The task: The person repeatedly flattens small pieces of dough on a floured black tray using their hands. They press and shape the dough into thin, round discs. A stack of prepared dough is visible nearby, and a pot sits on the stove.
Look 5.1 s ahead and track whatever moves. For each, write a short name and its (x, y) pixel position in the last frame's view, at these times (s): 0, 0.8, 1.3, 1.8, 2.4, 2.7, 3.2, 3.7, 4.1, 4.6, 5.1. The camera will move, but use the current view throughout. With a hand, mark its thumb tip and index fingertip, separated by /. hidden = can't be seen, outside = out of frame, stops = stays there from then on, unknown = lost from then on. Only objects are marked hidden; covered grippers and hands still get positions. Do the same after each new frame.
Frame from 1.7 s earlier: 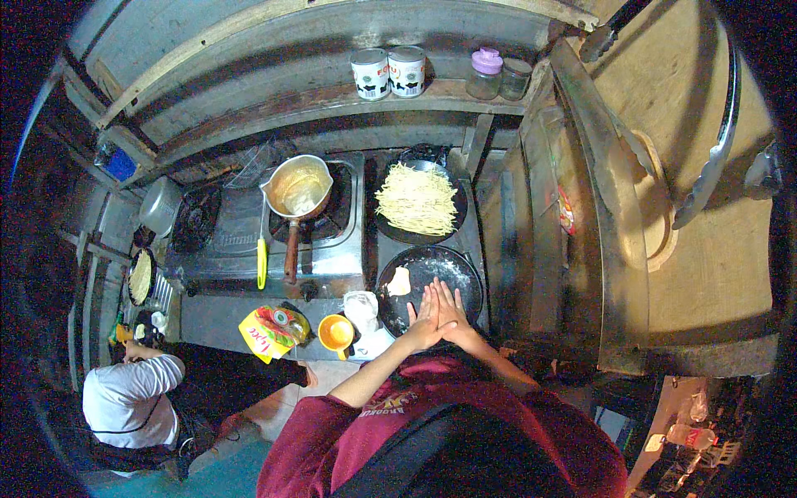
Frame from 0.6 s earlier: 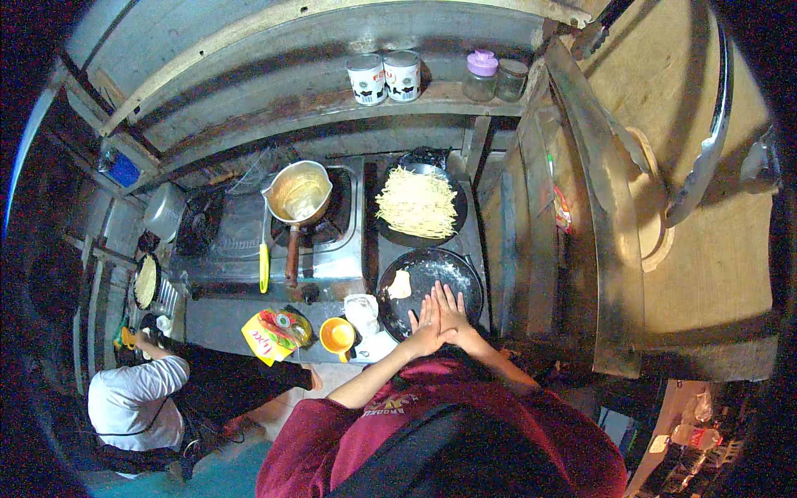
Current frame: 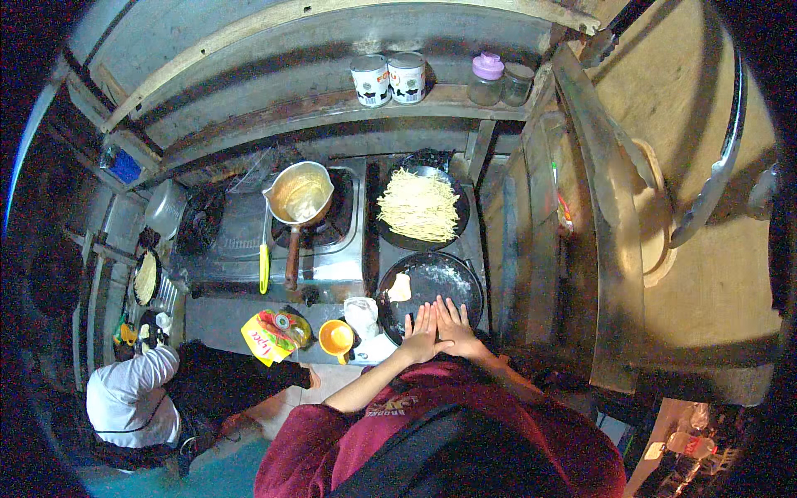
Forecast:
left hand: (454, 345)/(431, 307) (453, 328)/(425, 291) (454, 327)/(427, 291) (453, 328)/(425, 291) (453, 330)/(431, 295) (452, 333)/(429, 298) (450, 337)/(427, 299) (446, 337)/(422, 299) (448, 331)/(423, 290) (455, 334)/(435, 292) (450, 324)/(423, 284)
right hand: (436, 333)/(436, 303) (435, 315)/(437, 286) (432, 315)/(430, 289) (435, 314)/(435, 287) (432, 328)/(433, 296) (433, 332)/(433, 298) (434, 333)/(433, 298) (437, 334)/(433, 293) (434, 320)/(439, 283) (441, 325)/(440, 293) (440, 318)/(444, 282)

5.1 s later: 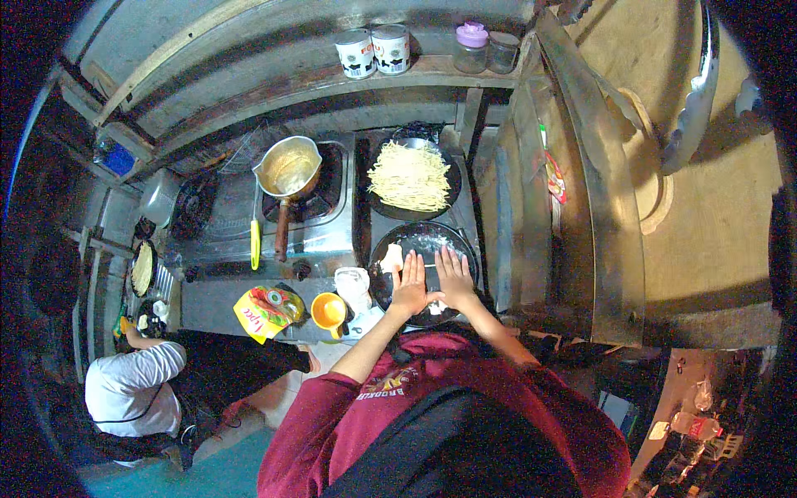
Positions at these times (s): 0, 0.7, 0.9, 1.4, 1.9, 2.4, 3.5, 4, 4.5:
thin dough strand: (430, 265) (430, 265) (433, 272) (434, 272) (435, 273) hidden (431, 277) (433, 288) (415, 209)
left hand: (446, 297)/(418, 257) (448, 304)/(427, 260) (450, 316)/(426, 272) (443, 316)/(419, 272) (448, 307)/(420, 267) (443, 311)/(424, 269) (432, 312)/(410, 275) (404, 295)/(407, 285) (387, 209)/(387, 210)
right hand: (436, 292)/(439, 255) (433, 291)/(429, 261) (437, 304)/(435, 270) (437, 313)/(447, 267) (442, 305)/(450, 262) (432, 308)/(432, 267) (438, 306)/(456, 266) (458, 290)/(460, 282) (441, 207)/(443, 207)

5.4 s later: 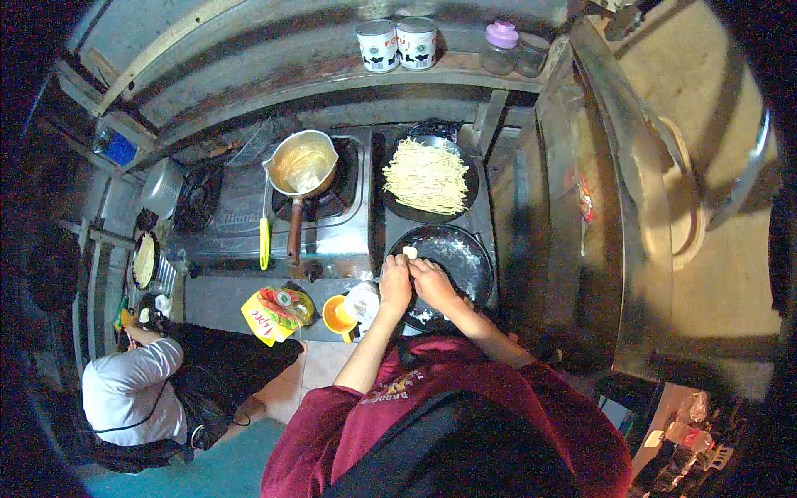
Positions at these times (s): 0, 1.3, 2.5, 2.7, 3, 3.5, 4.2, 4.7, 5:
left hand: (402, 271)/(403, 261) (413, 294)/(403, 292) (425, 291)/(422, 283) (424, 285)/(422, 278) (452, 289)/(435, 263) (465, 293)/(440, 263) (467, 305)/(438, 270) (469, 302)/(449, 268) (469, 297)/(445, 261)
right hand: (417, 279)/(407, 262) (413, 285)/(408, 280) (438, 300)/(439, 284) (432, 307)/(438, 271) (441, 286)/(441, 256) (439, 294)/(441, 263) (450, 295)/(453, 267) (441, 302)/(444, 272) (443, 288)/(447, 260)

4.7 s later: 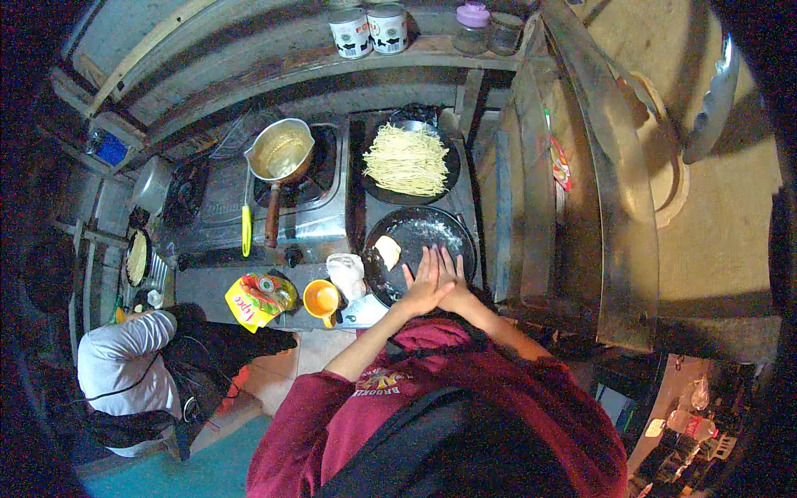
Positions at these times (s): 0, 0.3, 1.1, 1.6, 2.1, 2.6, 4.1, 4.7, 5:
left hand: (453, 285)/(432, 251) (453, 280)/(428, 245) (448, 287)/(413, 252) (419, 260)/(415, 254) (434, 268)/(422, 246) (446, 286)/(421, 249) (449, 284)/(423, 247) (451, 282)/(428, 240) (449, 293)/(428, 256)
right hand: (425, 286)/(428, 256) (427, 272)/(430, 243) (434, 285)/(444, 250) (440, 259)/(442, 251) (427, 275)/(426, 253) (426, 285)/(427, 250) (432, 275)/(432, 243) (427, 277)/(433, 242) (429, 299)/(433, 258)

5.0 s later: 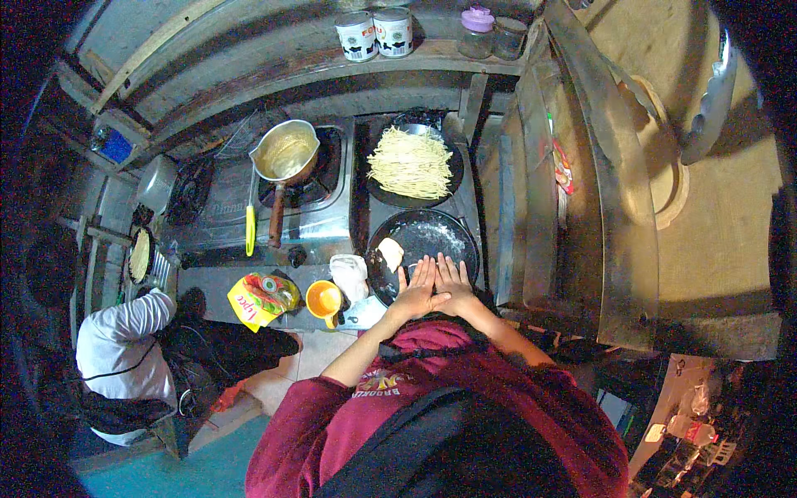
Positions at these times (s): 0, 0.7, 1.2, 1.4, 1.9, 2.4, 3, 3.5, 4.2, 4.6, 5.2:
thin dough strand: hidden (434, 260) (434, 264) (433, 266) (429, 270) (429, 269) (428, 267) (428, 263) (430, 265) (430, 274) (431, 281)
left hand: (451, 295)/(430, 258) (445, 294)/(417, 254) (445, 293)/(419, 252) (442, 297)/(422, 256) (438, 305)/(418, 263) (442, 302)/(423, 263) (437, 302)/(417, 261) (436, 298)/(416, 258) (433, 300)/(413, 262) (422, 305)/(409, 275) (409, 280)/(408, 272)
right hand: (431, 301)/(436, 261) (435, 298)/(450, 252) (435, 291)/(445, 246) (427, 295)/(432, 255) (431, 304)/(434, 259) (427, 304)/(427, 265) (431, 297)/(428, 256) (428, 292)/(435, 247) (429, 295)/(445, 247) (445, 299)/(455, 268) (455, 282)/(457, 278)

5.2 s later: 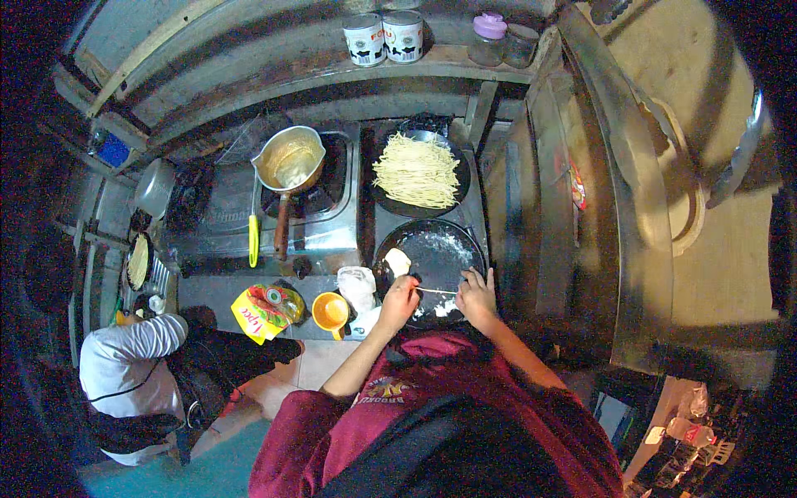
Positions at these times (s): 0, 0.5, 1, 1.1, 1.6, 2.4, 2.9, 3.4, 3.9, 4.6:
thin dough strand: (437, 291) (421, 203) (421, 188) hidden hidden hidden hidden hidden hidden hidden
small dough piece: hidden hidden hidden hidden hidden hidden (416, 247) (432, 274) hidden hidden
left hand: (416, 291)/(415, 283) (392, 198)/(394, 197) (396, 184)/(398, 181) (397, 187)/(398, 184) (395, 254)/(396, 248) (406, 257)/(400, 255) (405, 258)/(400, 253) (406, 260)/(404, 238) (453, 310)/(434, 268) (459, 305)/(438, 264)
right hand: (462, 292)/(464, 288) (449, 211)/(450, 209) (447, 190)/(447, 187) (446, 190)/(447, 187) (402, 278)/(405, 262) (418, 251)/(416, 249) (422, 243)/(415, 246) (434, 270)/(432, 268) (435, 296)/(436, 266) (435, 285)/(437, 257)

